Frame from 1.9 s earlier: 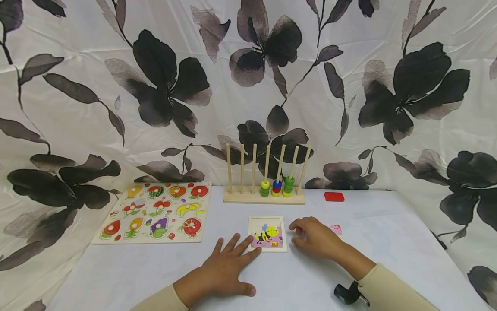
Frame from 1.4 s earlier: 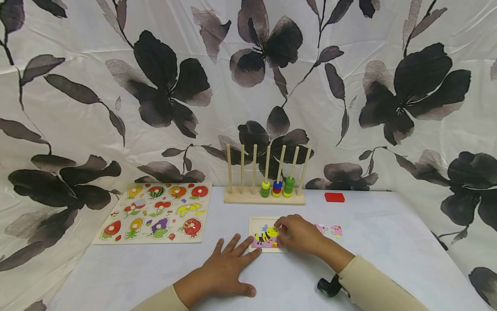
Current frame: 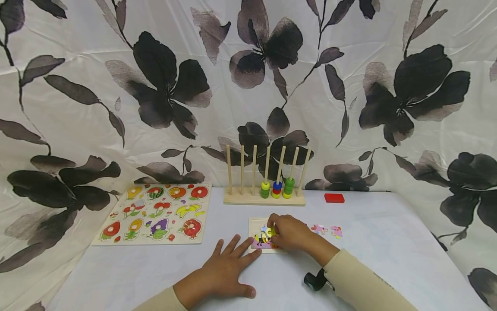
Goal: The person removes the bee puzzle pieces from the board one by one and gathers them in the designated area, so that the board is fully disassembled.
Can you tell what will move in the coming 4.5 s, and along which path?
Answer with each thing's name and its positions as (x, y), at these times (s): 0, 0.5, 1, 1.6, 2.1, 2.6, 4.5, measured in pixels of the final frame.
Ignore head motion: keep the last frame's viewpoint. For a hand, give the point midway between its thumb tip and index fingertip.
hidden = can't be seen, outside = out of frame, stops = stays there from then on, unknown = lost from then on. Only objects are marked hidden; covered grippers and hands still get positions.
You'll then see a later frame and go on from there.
bee puzzle piece with striped body and blue wing: (266, 233) (266, 233) (266, 233) (271, 232) (287, 236) (304, 240) (320, 247)
right hand: (263, 232) (261, 232) (261, 232) (268, 232) (283, 235) (300, 238) (312, 240)

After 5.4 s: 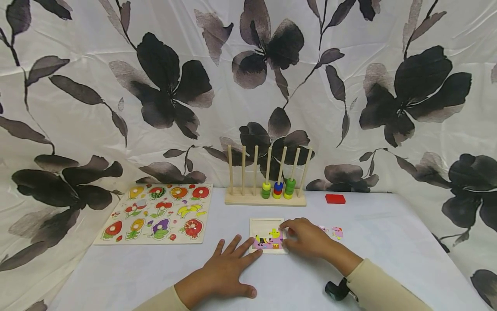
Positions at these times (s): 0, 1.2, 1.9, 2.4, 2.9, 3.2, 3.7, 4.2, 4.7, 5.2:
bee puzzle piece with yellow face: (276, 233) (276, 234) (276, 233) (276, 233) (280, 230) (290, 231) (306, 233) (320, 237) (334, 242) (340, 247)
right hand: (274, 235) (271, 236) (270, 234) (271, 233) (275, 231) (286, 232) (302, 234) (315, 238) (328, 243) (336, 247)

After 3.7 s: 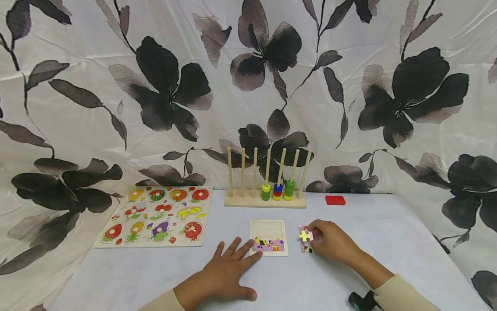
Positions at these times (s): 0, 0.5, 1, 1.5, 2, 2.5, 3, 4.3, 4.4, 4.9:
bee puzzle piece with yellow face: (306, 235) (320, 239) (334, 244) (340, 248) (341, 251) hidden hidden (341, 250) stops
right hand: (301, 236) (315, 240) (329, 245) (336, 248) (336, 251) (323, 243) (291, 239) (255, 244) stops

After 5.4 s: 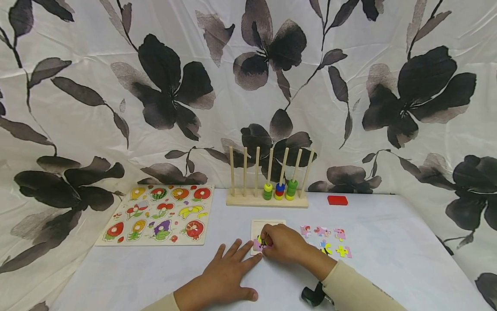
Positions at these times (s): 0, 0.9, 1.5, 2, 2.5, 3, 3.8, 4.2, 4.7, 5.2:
pink corner puzzle piece with bee tail: (259, 245) (266, 244) (284, 249) (297, 255) (309, 263) (310, 265) stops
right hand: (257, 244) (264, 245) (281, 251) (295, 256) (305, 263) (308, 267) (283, 249) (272, 246) (265, 246) (265, 248)

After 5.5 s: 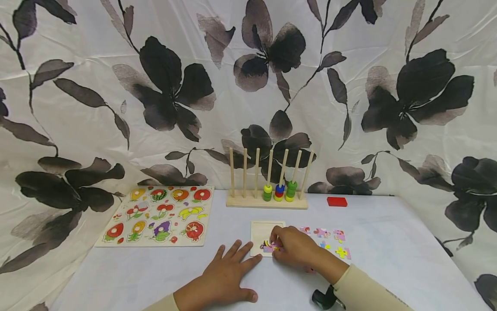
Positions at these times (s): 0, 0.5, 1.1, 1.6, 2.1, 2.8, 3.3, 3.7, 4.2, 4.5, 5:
pink edge puzzle piece with bee belly: (268, 248) (267, 248) (265, 249) (274, 249) (296, 250) (319, 256) (329, 265) (329, 270) stops
right hand: (265, 247) (266, 247) (260, 251) (270, 249) (291, 251) (314, 256) (324, 265) (324, 270) (318, 262) (304, 254) (278, 248)

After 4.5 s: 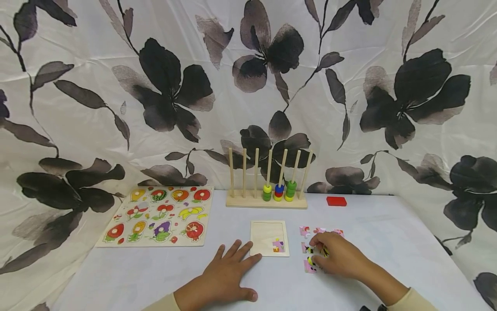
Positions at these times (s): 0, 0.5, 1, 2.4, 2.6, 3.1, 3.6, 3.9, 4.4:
pink corner puzzle piece with honey pot: (279, 247) (279, 247) (279, 247) (285, 245) (293, 244) (317, 250) (334, 258) (343, 264) (348, 270)
right hand: (304, 253) (278, 247) (270, 247) (276, 243) (285, 243) (308, 250) (325, 257) (334, 264) (340, 271)

